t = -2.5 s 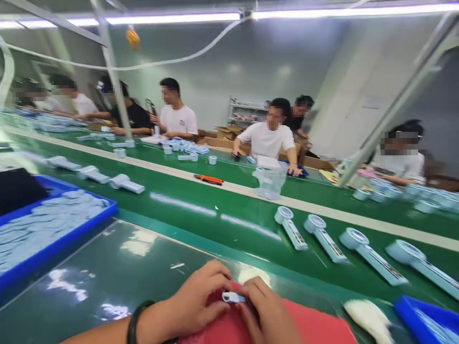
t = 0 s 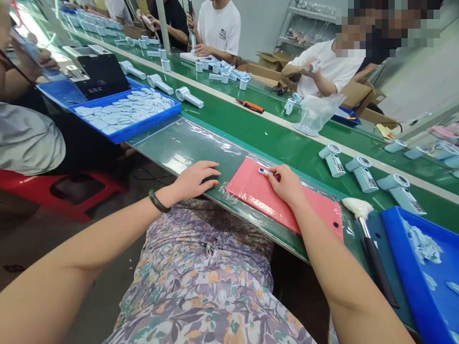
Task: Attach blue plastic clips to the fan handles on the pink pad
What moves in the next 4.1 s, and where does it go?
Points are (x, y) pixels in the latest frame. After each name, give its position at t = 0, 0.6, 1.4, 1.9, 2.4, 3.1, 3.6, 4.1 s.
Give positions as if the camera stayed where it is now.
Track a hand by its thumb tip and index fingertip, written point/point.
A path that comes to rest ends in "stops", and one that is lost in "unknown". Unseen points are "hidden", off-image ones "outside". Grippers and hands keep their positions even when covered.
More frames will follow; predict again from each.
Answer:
light blue fan handle: (189, 97) (189, 97) (195, 96) (192, 101) (268, 175) (273, 181) (264, 182) (267, 190)
small blue plastic clip: (265, 172) (265, 173) (259, 179) (275, 172) (292, 164) (276, 184) (270, 185) (268, 192)
left hand: (215, 181)/(219, 176) (198, 238)/(206, 239) (194, 93)/(200, 91) (199, 98)/(195, 93) (259, 174)/(261, 166) (270, 183)/(269, 178) (268, 187)/(268, 181) (268, 191)/(270, 186)

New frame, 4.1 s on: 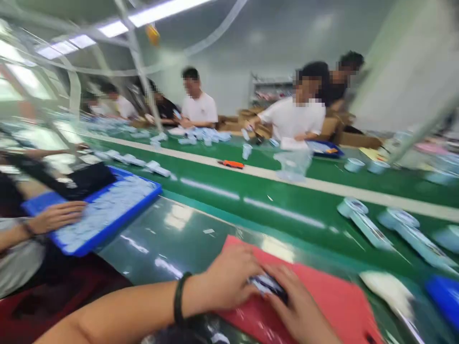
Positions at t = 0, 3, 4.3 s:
light blue fan handle: (261, 283) (256, 192) (256, 192)
light blue fan handle: (158, 169) (256, 277) (236, 276)
small blue plastic clip: (264, 284) (258, 199) (258, 199)
left hand: (260, 291)/(261, 281) (247, 279)/(242, 262) (231, 278)/(242, 273)

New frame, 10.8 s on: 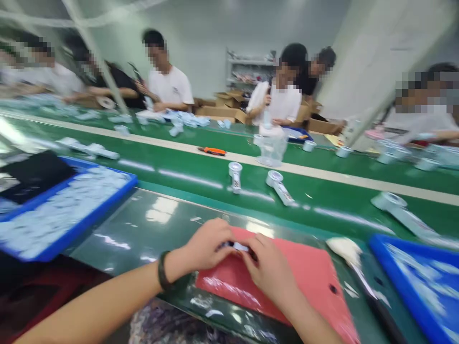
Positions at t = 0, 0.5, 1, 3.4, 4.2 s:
light blue fan handle: (233, 247) (234, 260) (232, 263) (217, 175) (217, 175)
light blue fan handle: (103, 151) (103, 151) (103, 151) (240, 245) (228, 250)
small blue plastic clip: (241, 247) (239, 258) (236, 263) (217, 181) (217, 181)
left hand: (235, 249)/(236, 248) (237, 271)/(233, 259) (231, 259)/(239, 254) (256, 256)/(250, 257) (236, 251)/(241, 248)

